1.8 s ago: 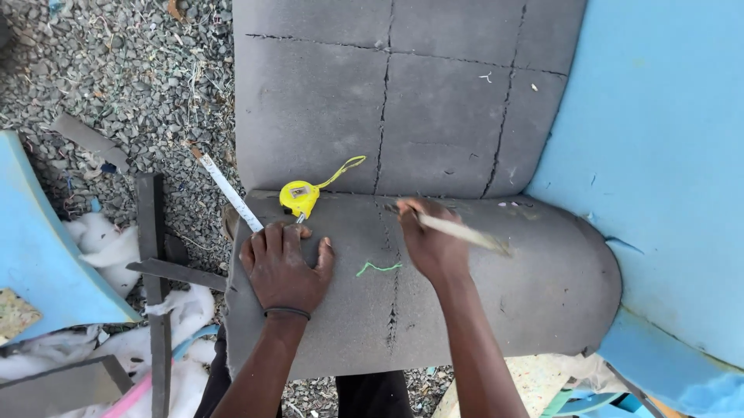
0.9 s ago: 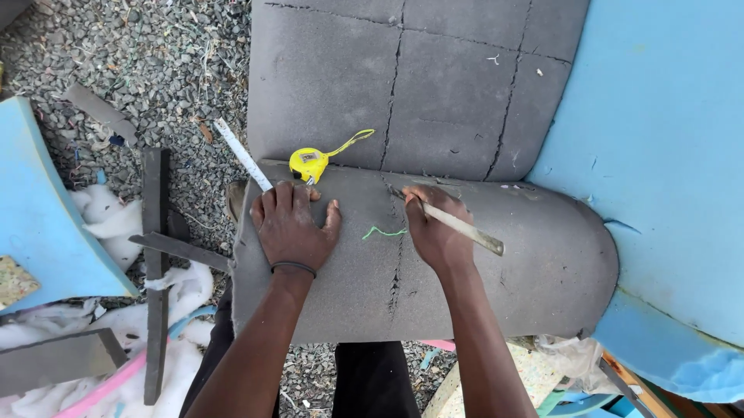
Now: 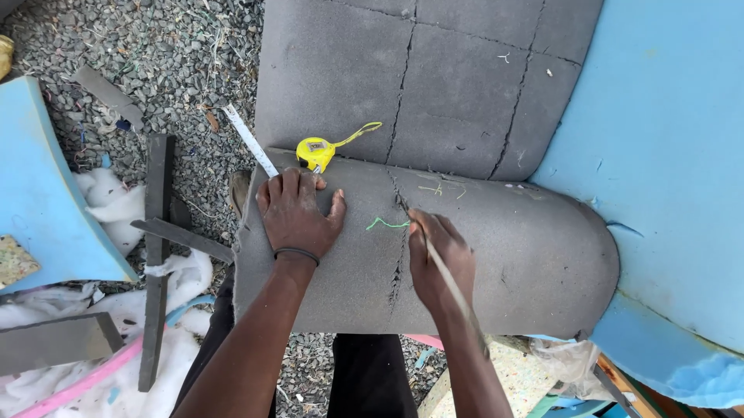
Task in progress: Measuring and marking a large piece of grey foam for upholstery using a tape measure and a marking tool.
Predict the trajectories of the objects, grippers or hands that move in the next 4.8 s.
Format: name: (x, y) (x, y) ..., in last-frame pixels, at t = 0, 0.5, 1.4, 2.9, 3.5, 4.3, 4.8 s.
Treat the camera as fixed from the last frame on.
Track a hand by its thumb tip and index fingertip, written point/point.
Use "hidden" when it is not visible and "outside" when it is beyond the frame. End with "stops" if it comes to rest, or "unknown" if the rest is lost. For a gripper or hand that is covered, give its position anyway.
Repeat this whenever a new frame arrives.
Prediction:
long thin metal blade: (442, 269) (431, 316) (423, 366) (333, 360) (338, 361) (361, 381) (440, 244)
green thread scrap: (387, 223) (382, 225) (392, 256) (398, 291) stops
right hand: (415, 226)/(413, 211) (415, 279)/(412, 258) (411, 332)/(407, 308) (331, 370)/(344, 371) (329, 387)/(335, 398) (370, 410)/(369, 416) (434, 275)/(446, 293)

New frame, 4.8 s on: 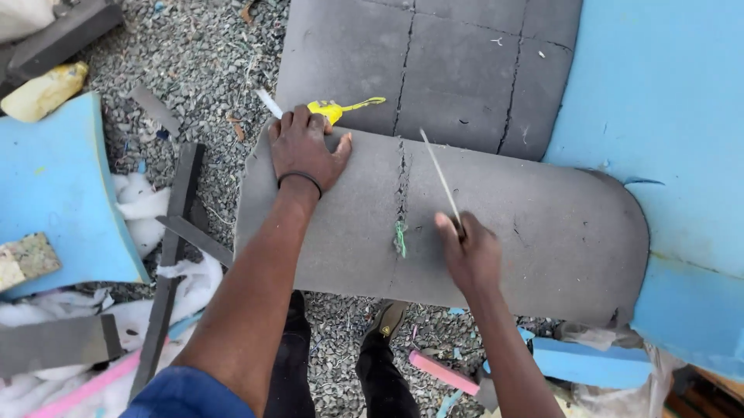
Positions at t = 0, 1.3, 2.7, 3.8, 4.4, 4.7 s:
yellow tape measure: (324, 113) (325, 115) (325, 114) (352, 238) (381, 228) (374, 209)
long thin metal blade: (443, 186) (433, 175) (430, 173) (397, 230) (414, 207) (425, 212)
left hand: (347, 139)/(326, 132) (348, 133)/(329, 132) (332, 134)/(327, 131) (361, 300)/(368, 291) (383, 244)/(389, 221) (379, 223)/(376, 211)
right hand: (438, 218)/(453, 242) (437, 201)/(455, 221) (436, 201)/(451, 218) (373, 269)/(372, 273) (395, 250)/(393, 249) (437, 266)/(443, 252)

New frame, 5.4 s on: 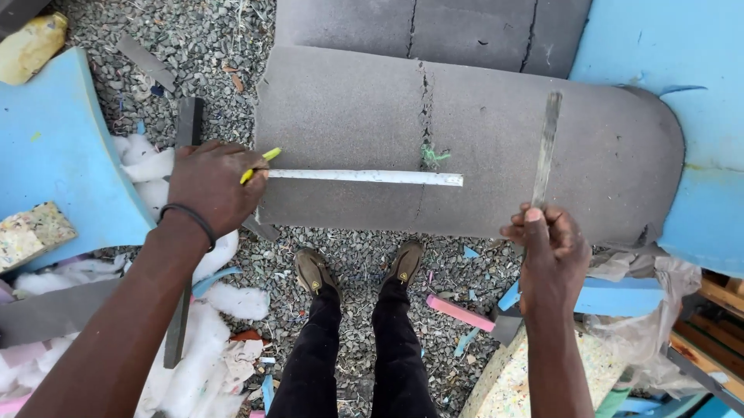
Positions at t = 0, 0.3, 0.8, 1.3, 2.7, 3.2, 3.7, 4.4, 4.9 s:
yellow tape measure: (249, 175) (225, 181) (218, 180) (237, 179) (239, 208) (240, 209) (249, 204) (252, 197) (243, 246)
long thin metal blade: (545, 157) (497, 139) (685, 93) (495, 188) (451, 247) (424, 265) (434, 268) (399, 259) (408, 275)
green thread scrap: (434, 156) (434, 156) (643, 138) (631, 200) (631, 200) (631, 200) hidden hidden hidden
left hand: (263, 174)/(260, 169) (239, 181)/(239, 176) (235, 178)/(235, 174) (248, 178)/(246, 183) (243, 208)/(251, 206) (252, 214)/(255, 204) (254, 209)/(261, 200) (250, 210)/(266, 200) (253, 250)/(252, 244)
right hand: (535, 212)/(524, 206) (451, 180)/(464, 170) (613, 147)/(705, 139) (489, 228)/(494, 219) (443, 251)/(447, 236) (419, 265)/(424, 256) (428, 269)/(433, 256) (398, 242)/(401, 239) (401, 266)/(408, 259)

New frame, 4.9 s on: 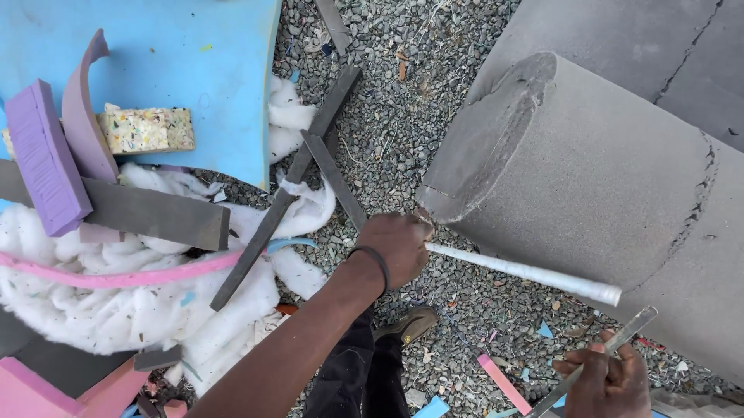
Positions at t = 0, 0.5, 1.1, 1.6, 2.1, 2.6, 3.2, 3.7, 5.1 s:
yellow tape measure: (413, 242) (438, 286) (411, 356) (436, 365) (401, 332) (392, 315) (376, 308) (387, 226) (431, 204)
long thin metal blade: (599, 354) (585, 393) (466, 366) (542, 312) (504, 317) (486, 330) (468, 311) (500, 240) (448, 237)
left hand: (426, 250)/(420, 242) (456, 285)/(458, 268) (434, 315)/(431, 327) (450, 357)/(447, 371) (410, 331)/(415, 318) (412, 318)/(409, 309) (395, 309)/(399, 303) (419, 231)/(408, 225) (456, 211)/(450, 210)
right hand: (599, 343)/(600, 336) (561, 359)/(558, 342) outside/(474, 413) (498, 352)/(495, 349) (457, 335)/(458, 325) (460, 320)/(450, 331) (430, 309)/(420, 324) (455, 307)/(457, 293) (421, 270)/(415, 275)

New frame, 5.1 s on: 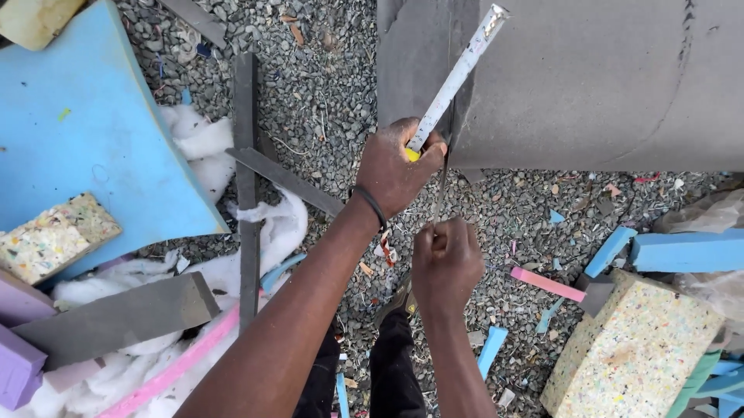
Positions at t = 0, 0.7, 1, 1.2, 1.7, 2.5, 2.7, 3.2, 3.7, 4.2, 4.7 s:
yellow tape measure: (412, 153) (405, 156) (399, 156) (398, 154) (355, 157) (361, 235) (391, 232) (425, 224) (403, 206) (393, 168) (394, 170)
long thin metal blade: (444, 180) (443, 153) (437, 178) (437, 162) (427, 205) (491, 298) (538, 298) (626, 172) (649, 170) (670, 168) (666, 170)
left hand: (445, 146)/(435, 149) (440, 145)/(431, 152) (431, 141)/(422, 155) (426, 139)/(418, 148) (372, 152)/(371, 148) (374, 226)/(374, 227) (417, 228)/(415, 225) (451, 207)/(452, 205) (424, 198)/(427, 187) (421, 169)/(415, 164) (415, 169)/(417, 169)
right hand: (434, 230)/(432, 237) (436, 198)/(439, 205) (434, 220)/(435, 225) (431, 217)/(428, 219) (428, 257)/(425, 260) (491, 330)/(489, 320) (527, 286)/(539, 270) (548, 209)/(547, 201) (628, 205)/(628, 193) (595, 179)/(605, 177) (589, 179)/(602, 176)

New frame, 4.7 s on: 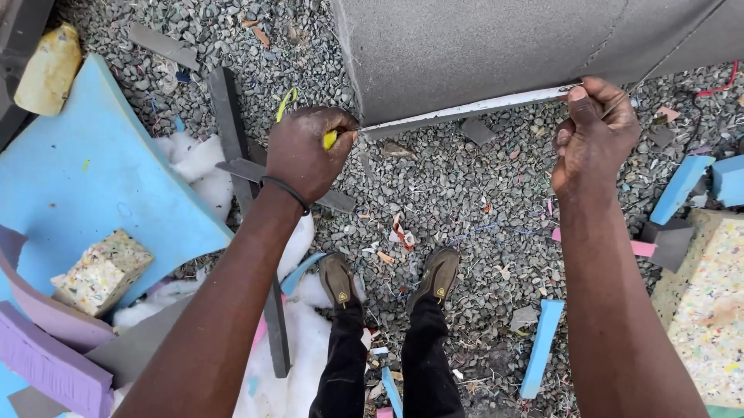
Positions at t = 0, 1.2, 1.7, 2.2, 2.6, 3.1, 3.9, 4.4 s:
yellow tape measure: (330, 139) (327, 146) (322, 144) (323, 147) (324, 148) (319, 145) (322, 145) (307, 144)
long thin metal blade: (668, 52) (579, 155) (581, 176) (557, 145) (544, 138) (559, 163) (551, 146) (567, 190)
right hand: (572, 94)/(586, 87) (566, 210)/(568, 204) (568, 226)/(574, 214) (554, 186)/(559, 169) (544, 170)/(544, 158) (551, 201)/(560, 191) (540, 182)/(544, 181) (559, 238)/(573, 216)

